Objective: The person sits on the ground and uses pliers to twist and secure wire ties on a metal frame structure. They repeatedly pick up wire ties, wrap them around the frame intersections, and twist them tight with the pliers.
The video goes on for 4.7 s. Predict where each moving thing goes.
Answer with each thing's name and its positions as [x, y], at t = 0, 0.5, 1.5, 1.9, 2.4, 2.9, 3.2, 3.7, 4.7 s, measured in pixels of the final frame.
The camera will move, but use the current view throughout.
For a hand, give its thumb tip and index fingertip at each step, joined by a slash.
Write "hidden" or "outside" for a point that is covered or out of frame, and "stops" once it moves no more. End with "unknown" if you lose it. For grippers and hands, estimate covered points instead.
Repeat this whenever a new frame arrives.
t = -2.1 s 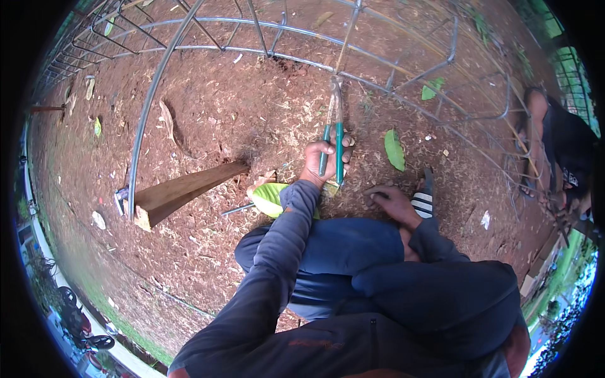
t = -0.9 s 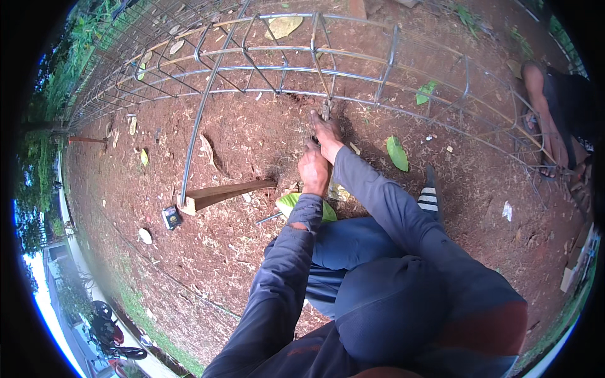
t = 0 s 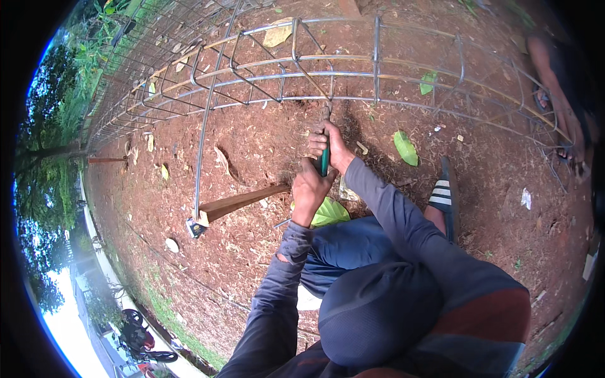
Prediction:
green-handled pliers: [325, 149] [321, 147] [332, 172] [307, 165] stops
thin wire tie: hidden hidden hidden [341, 104] [365, 152] [371, 163] [369, 162] [380, 169] [400, 159]
left hand: [331, 171]/[313, 166] [323, 174]/[319, 173] [327, 185]/[334, 190] [292, 172]/[281, 171] [363, 159]/[354, 147] [374, 173]/[372, 158] [368, 174]/[374, 165] [375, 183]/[388, 175] [385, 167]/[378, 150]
right hand: [319, 120]/[320, 130] [318, 136]/[316, 135] [362, 177]/[362, 176] [329, 127]/[334, 97] [371, 154]/[369, 139] [372, 159]/[369, 152] [374, 153]/[370, 152] [380, 154]/[375, 148] [425, 156]/[415, 148]

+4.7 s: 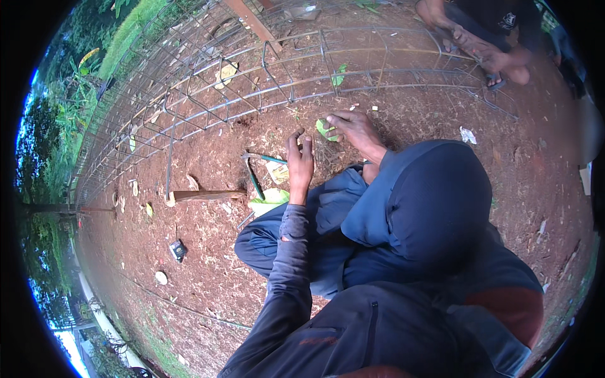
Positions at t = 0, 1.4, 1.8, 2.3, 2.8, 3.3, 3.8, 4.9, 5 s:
thin wire tie: [315, 129] [310, 130] [305, 112] [302, 110] [297, 114] [297, 116] [299, 113] [295, 106] [294, 107]
left hand: [304, 137]/[298, 129] [310, 139]/[316, 136] [304, 126]/[304, 122] [304, 120]/[306, 116] [300, 117]/[303, 116] [301, 123]/[304, 121] [294, 121]/[295, 115] [285, 99]/[285, 96] [284, 103]/[282, 98]
right hand: [331, 118]/[326, 118] [312, 122]/[309, 118] [310, 99]/[311, 96] [298, 99]/[303, 105] [299, 107]/[301, 110] [301, 108]/[304, 108] [305, 113]/[307, 115] [300, 113]/[301, 109] [301, 115]/[303, 112]

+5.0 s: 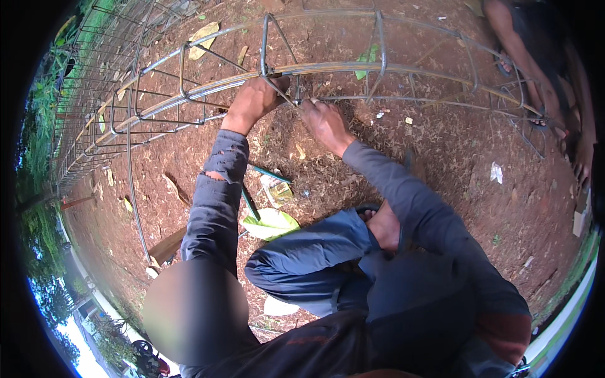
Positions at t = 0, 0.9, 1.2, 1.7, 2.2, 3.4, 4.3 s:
thin wire tie: [296, 100] [293, 103] [296, 102] [295, 106] [300, 109] [308, 107] [301, 100]
left hand: [283, 94]/[280, 86] [281, 108]/[276, 88] [287, 105]/[286, 98] [289, 131]/[284, 108] [308, 127]/[305, 117] [290, 140]/[302, 124] [264, 166]/[250, 161]
right hand: [305, 111]/[307, 105] [297, 113]/[305, 106] [298, 109]/[308, 103] [295, 111]/[305, 106] [297, 111]/[309, 108] [314, 111]/[315, 107] [311, 96]/[296, 100]

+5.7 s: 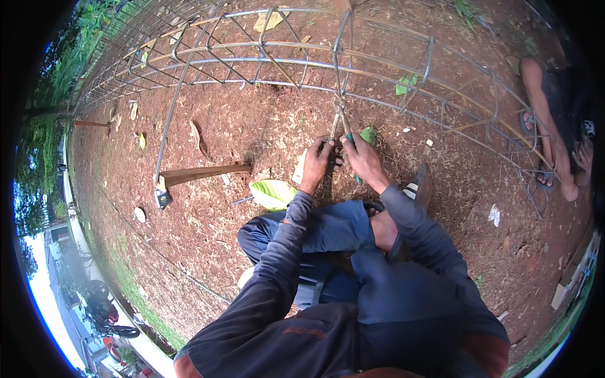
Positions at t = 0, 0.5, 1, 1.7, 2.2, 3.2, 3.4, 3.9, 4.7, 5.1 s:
green-handled pliers: [342, 134] [344, 136] [344, 143] [329, 138] [330, 137] [312, 136] [334, 133] [336, 140] [299, 153] [284, 153]
thin wire tie: [339, 99] [343, 95] [342, 95] [336, 96] [339, 97] [338, 101] [354, 94] [354, 95] [295, 100] [295, 100]
left hand: [333, 142]/[333, 138] [339, 140]/[341, 138] [331, 154]/[348, 153] [339, 154]/[335, 159] [334, 166]/[319, 158] [305, 162]/[291, 158] [332, 161]/[319, 158] [321, 150]/[342, 160] [288, 175]/[285, 185] [273, 157]/[261, 156]
right hand: [344, 145]/[345, 147] [342, 138]/[348, 140] [339, 134]/[346, 137] [333, 131]/[339, 132] [320, 115]/[321, 126] [355, 124]/[358, 121] [318, 117]/[326, 123] [339, 116]/[317, 114] [350, 139]/[350, 128] [347, 146]/[347, 132]

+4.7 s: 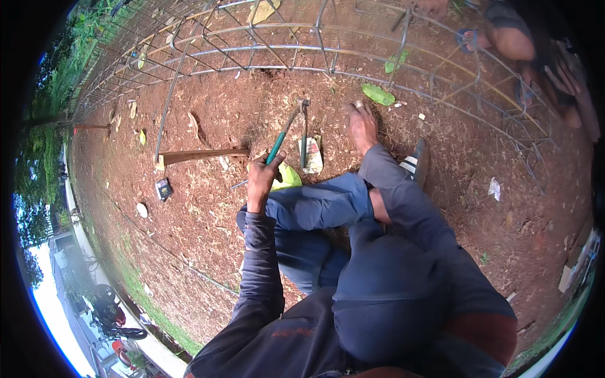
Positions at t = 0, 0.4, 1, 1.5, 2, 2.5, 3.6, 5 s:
green-handled pliers: [294, 130] [279, 133] stops
thin wire tie: hidden [349, 112] [330, 130] [338, 145] [337, 150] [332, 148] [352, 127] [391, 114]
left hand: [284, 153]/[281, 164] [269, 137]/[258, 138] [319, 132]/[327, 119] [328, 144]/[345, 131] [324, 147]/[332, 142] [309, 136]/[311, 127] [331, 136]/[332, 131] [386, 136]/[383, 120]
right hand: [344, 118]/[343, 107] [342, 125]/[341, 113] [340, 133]/[336, 126] [344, 152]/[340, 145] [349, 150]/[346, 144] [342, 161]/[344, 154] [371, 128]/[370, 115] [413, 105]/[409, 99]

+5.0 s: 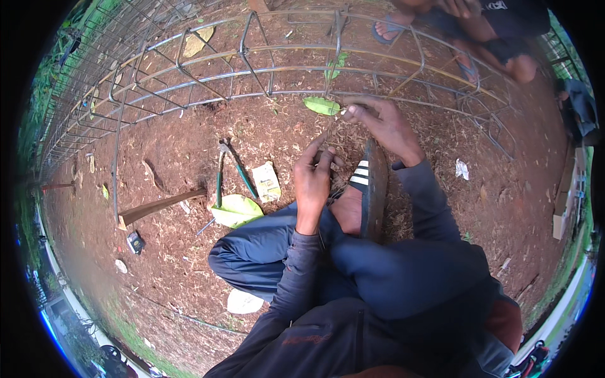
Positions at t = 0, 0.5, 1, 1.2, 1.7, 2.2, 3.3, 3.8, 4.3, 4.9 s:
thin wire tie: [332, 127] [339, 57] [334, 58] [331, 48] [332, 43] [325, 55] [340, 53] [367, 28] [338, 55] [336, 51]
left hand: [332, 150]/[325, 134] [337, 83]/[334, 69] [331, 84]/[331, 72] [313, 48]/[321, 42] [322, 40]/[320, 39] [319, 79]/[307, 59] [341, 54]/[347, 60] [389, 51]/[375, 47] [248, 173]/[214, 173] [226, 178]/[211, 171]
right hand: [353, 112]/[348, 105] [352, 41]/[350, 35] [339, 44]/[339, 38] [347, 53]/[342, 47] [344, 55]/[341, 49] [342, 56]/[340, 49] [344, 69]/[340, 58] [361, 52]/[356, 44] [341, 61]/[345, 55] [343, 58]/[344, 52]

